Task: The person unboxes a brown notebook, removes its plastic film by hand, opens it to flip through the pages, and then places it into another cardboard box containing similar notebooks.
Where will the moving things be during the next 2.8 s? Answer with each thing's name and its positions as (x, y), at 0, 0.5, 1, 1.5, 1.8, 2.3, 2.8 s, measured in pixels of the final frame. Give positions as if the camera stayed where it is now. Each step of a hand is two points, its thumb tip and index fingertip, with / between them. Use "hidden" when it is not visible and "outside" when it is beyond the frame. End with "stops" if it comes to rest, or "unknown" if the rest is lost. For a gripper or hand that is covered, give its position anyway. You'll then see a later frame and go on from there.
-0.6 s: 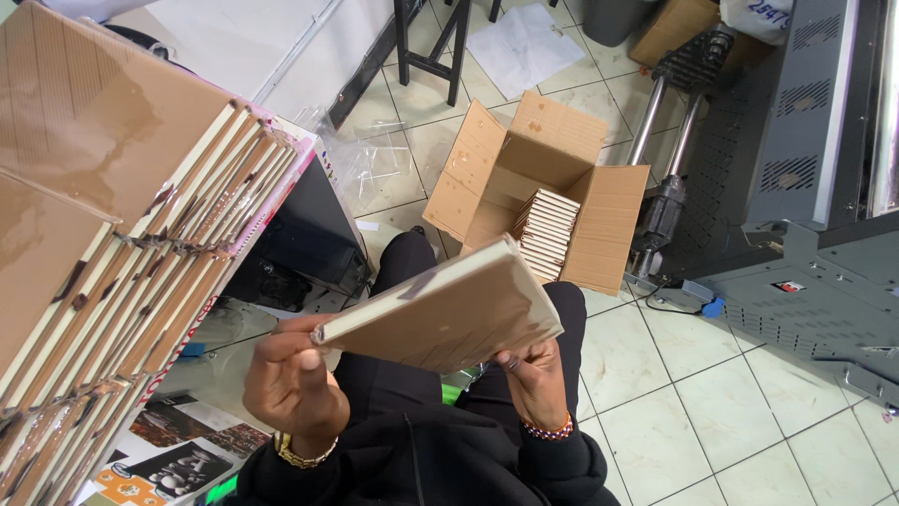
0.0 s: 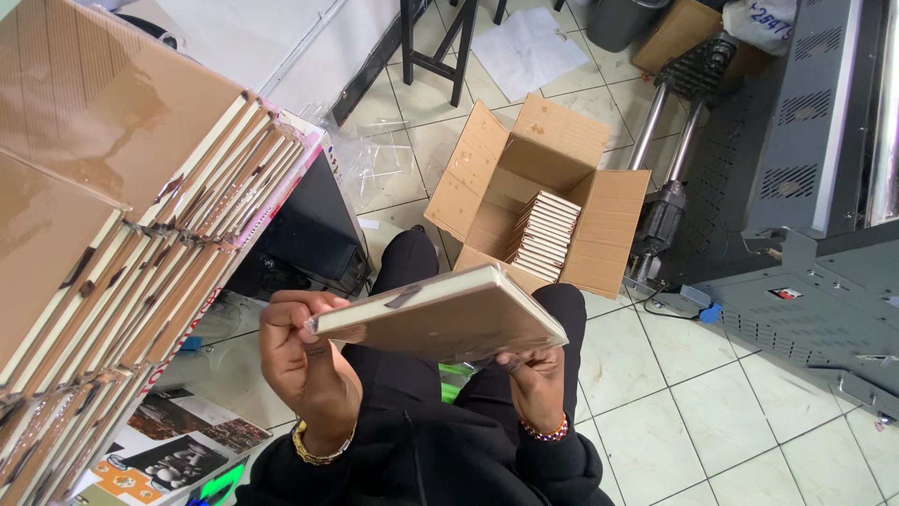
brown notebook: (442, 318) (429, 339) (457, 332) (461, 338) (476, 314) (508, 334) (579, 319)
clear plastic film: (438, 315) (424, 337) (453, 330) (337, 315) (380, 221) (196, 227) (430, 226)
left hand: (307, 327)/(313, 327) (286, 333)/(290, 343) (323, 323)/(328, 323) (221, 322)/(203, 319) (340, 311)/(328, 262) (174, 303)/(174, 303) (389, 241)/(375, 227)
right hand: (493, 355)/(501, 365) (493, 366)/(527, 327) (516, 355)/(540, 334) (519, 357)/(538, 335) (519, 360)/(544, 351) (573, 369)/(588, 376) (637, 361)/(641, 343)

